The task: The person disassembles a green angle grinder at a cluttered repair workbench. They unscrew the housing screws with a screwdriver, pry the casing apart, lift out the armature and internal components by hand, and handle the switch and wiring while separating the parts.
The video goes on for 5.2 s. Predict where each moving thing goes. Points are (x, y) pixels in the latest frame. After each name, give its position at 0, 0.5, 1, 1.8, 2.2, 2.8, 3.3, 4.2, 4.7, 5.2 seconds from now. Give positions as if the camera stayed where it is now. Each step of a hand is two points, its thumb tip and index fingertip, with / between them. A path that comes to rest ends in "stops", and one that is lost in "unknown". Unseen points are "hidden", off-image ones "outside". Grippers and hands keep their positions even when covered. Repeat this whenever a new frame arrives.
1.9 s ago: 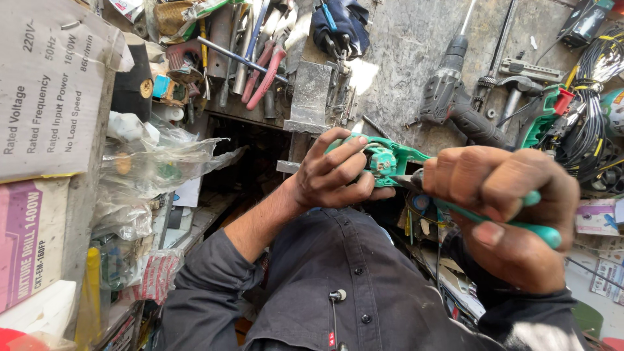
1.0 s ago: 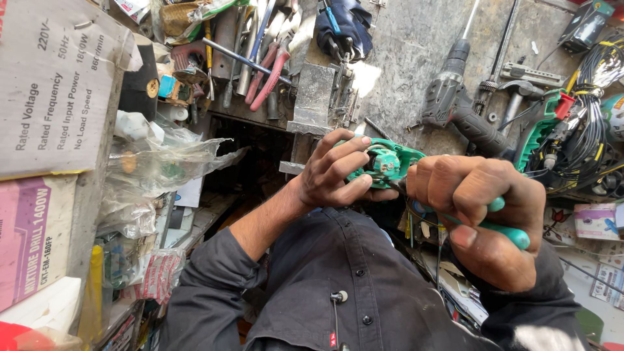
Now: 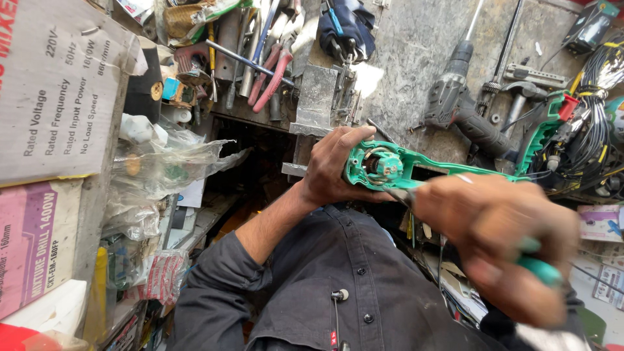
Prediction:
green angle grinder housing: (414, 168) (416, 173) (422, 172) (415, 168) (413, 169) (408, 169) (404, 170) (427, 166) (428, 173) (426, 179)
green-handled needle-nose pliers: (458, 224) (526, 238) (471, 161) (413, 138) stops
round brush holder ring with brass fittings: hidden hidden hidden hidden hidden hidden (597, 122) (556, 149) (508, 179) (394, 164)
coiled black and yellow cable bundle: (589, 119) (589, 119) (589, 119) (589, 119) (612, 107) (621, 101) (620, 99) (589, 125) stops
left hand: (393, 197)/(370, 129) (383, 196)/(359, 130) (392, 187)/(378, 137) (378, 167)/(374, 142) (387, 171)/(368, 140) (385, 172)/(360, 140) (380, 173)/(354, 139) (408, 189)/(373, 129) (394, 201)/(362, 128) (388, 208)/(394, 128)
right hand: (466, 257)/(484, 251) outside (503, 165)/(517, 159) (439, 143)/(448, 136) (579, 125)/(583, 121) (592, 122)/outside (547, 130)/(580, 113) unknown

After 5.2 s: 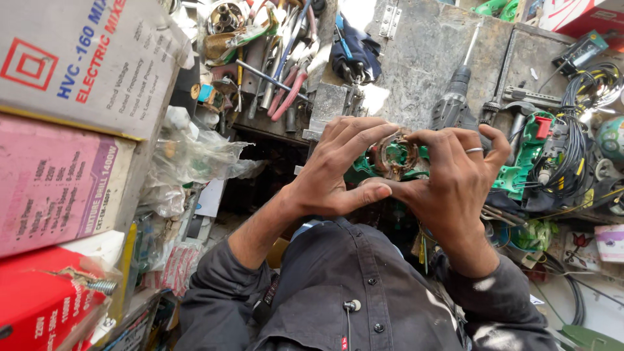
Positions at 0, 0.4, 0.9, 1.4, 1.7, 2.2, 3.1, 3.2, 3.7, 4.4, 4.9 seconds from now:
green angle grinder housing: (421, 166) (430, 170) (480, 171) (433, 168) (431, 166) (445, 166) (431, 163) (431, 164) (426, 163) (422, 161) (425, 169)
round brush holder ring with brass fittings: (393, 156) (394, 172) (390, 175) (396, 166) (389, 159) (398, 162) stops
left hand: (388, 194)/(392, 122) (387, 209)/(398, 136) (381, 205)/(390, 141) (383, 204)/(394, 131) (388, 197)/(394, 126) (401, 193)/(401, 131) (398, 190)/(399, 132) (397, 190)/(398, 132) (396, 193)/(402, 126) stops
right hand: (375, 172)/(412, 138) (382, 195)/(411, 157) (384, 192)/(415, 161) (377, 189)/(415, 140) (376, 186)/(414, 145) (425, 174)/(439, 150) (409, 167)/(409, 151) (407, 166)/(407, 151) (403, 162)/(405, 148) (404, 172)/(398, 154) (401, 181)/(406, 147)

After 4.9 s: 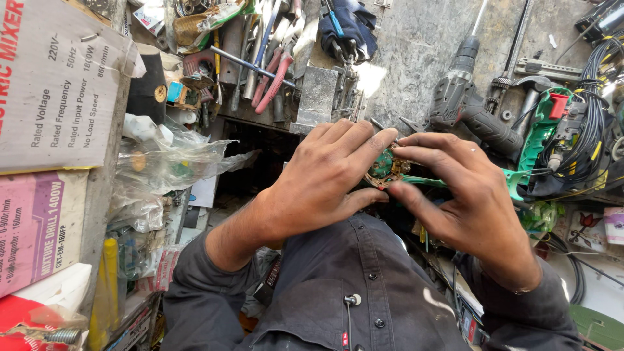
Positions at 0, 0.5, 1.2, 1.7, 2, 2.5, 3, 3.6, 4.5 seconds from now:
green angle grinder housing: (421, 175) (417, 176) (413, 172) (411, 171) (406, 167) (406, 172) (418, 157) (418, 162) (414, 174)
left hand: (383, 199)/(392, 127) (378, 198)/(391, 126) (373, 196)/(391, 129) (368, 188)/(390, 129) (367, 188)/(391, 129) (372, 197)/(390, 131) (372, 201)/(391, 131) (376, 199)/(390, 129) (370, 194)/(385, 132)
right hand: (394, 187)/(399, 149) (389, 190)/(402, 144) (388, 195)/(401, 153) (385, 197)/(400, 155) (385, 200)/(399, 156) (386, 199)/(400, 156) (392, 162)/(403, 149) (392, 163)/(399, 144) (381, 192)/(396, 148)

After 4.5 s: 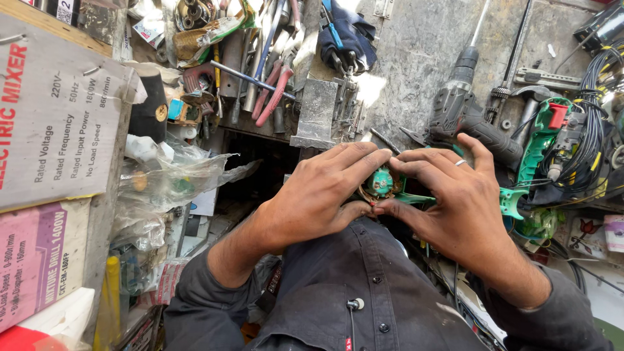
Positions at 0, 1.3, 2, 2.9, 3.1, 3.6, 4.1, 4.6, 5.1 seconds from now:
green angle grinder housing: (414, 193) (418, 185) (433, 190) (435, 193) (435, 191) (433, 190) (432, 192) (437, 191) (441, 186)
grey cordless drill: (457, 107) (457, 107) (457, 107) (457, 107) (457, 107) (457, 107) (450, 94) (448, 88) (448, 88)
left hand: (370, 211)/(385, 150) (373, 207)/(397, 156) (371, 214)/(396, 160) (400, 195)/(390, 158) (397, 191)/(389, 158) (393, 181)/(385, 157) (390, 182)/(380, 156) (388, 184)/(386, 159) (363, 186)/(385, 152)
right hand: (382, 209)/(396, 165) (420, 175)/(411, 152) (520, 182)/(519, 178) (459, 152)/(462, 144) (493, 149)/(495, 142) (470, 144)/(489, 115) (448, 120)/(470, 83) (461, 227)/(458, 224) (413, 228)/(425, 226)

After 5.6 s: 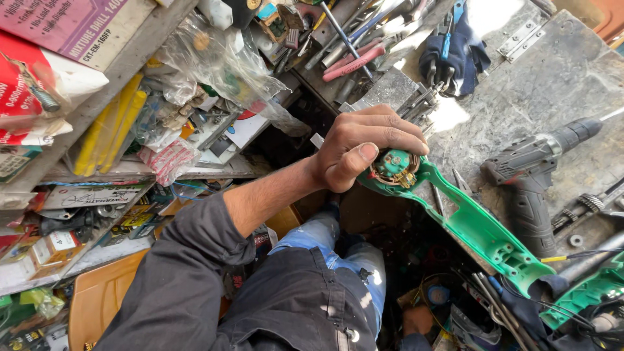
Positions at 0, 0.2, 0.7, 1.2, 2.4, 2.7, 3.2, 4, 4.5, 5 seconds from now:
green angle grinder housing: (449, 205) (447, 206) (448, 205) (440, 203) (428, 197) (428, 195) (421, 193) (444, 205) (446, 205) (451, 206)
yellow screwdriver: hidden hidden (435, 333) (511, 246) (472, 215) (465, 223) (459, 187) (470, 155) (464, 155) (502, 159)
left hand: (371, 148)/(418, 148) (375, 157)/(417, 148) (381, 186)/(422, 153) (385, 180)/(419, 153) (385, 184)/(421, 154) (385, 183)/(422, 153) (386, 184)/(422, 152) (387, 183)/(420, 150) (388, 180)/(420, 150) (389, 185)/(425, 152)
right hand: (392, 295)/(409, 305) (389, 292)/(407, 302) (439, 331)/(436, 313) (513, 267)/(516, 233) (484, 248)/(456, 199) (472, 247)/(452, 197) (488, 212)/(477, 195) (473, 195)/(429, 163) (464, 196)/(425, 172) (496, 188)/(479, 150)

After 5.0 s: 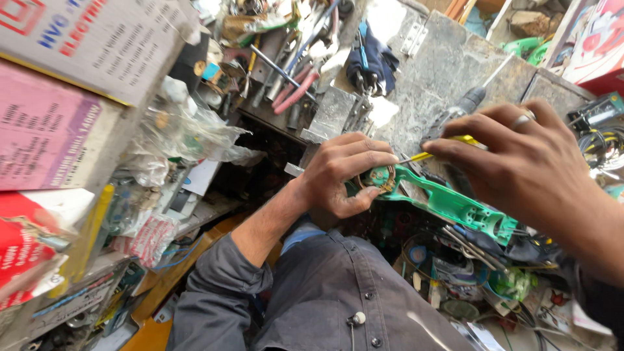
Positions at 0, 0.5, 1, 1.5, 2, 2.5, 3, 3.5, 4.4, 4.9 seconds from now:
green angle grinder housing: (424, 193) (414, 191) (404, 179) (412, 186) (413, 189) (409, 189) (410, 186) stops
yellow screwdriver: (444, 148) (479, 196) (430, 203) (406, 206) (389, 211) (377, 212) (386, 209) (390, 208) (383, 204) (379, 205)
left hand: (373, 192)/(392, 160) (365, 209)/(396, 157) stops
right hand: (447, 169)/(428, 147) (472, 204)/(511, 178) (434, 210)/(473, 208) (392, 201)/(436, 209) (379, 203)/(402, 210) (374, 206)/(392, 217) (380, 201)/(406, 212) (382, 202)/(407, 202) (377, 200)/(394, 199) (369, 200)/(384, 198)

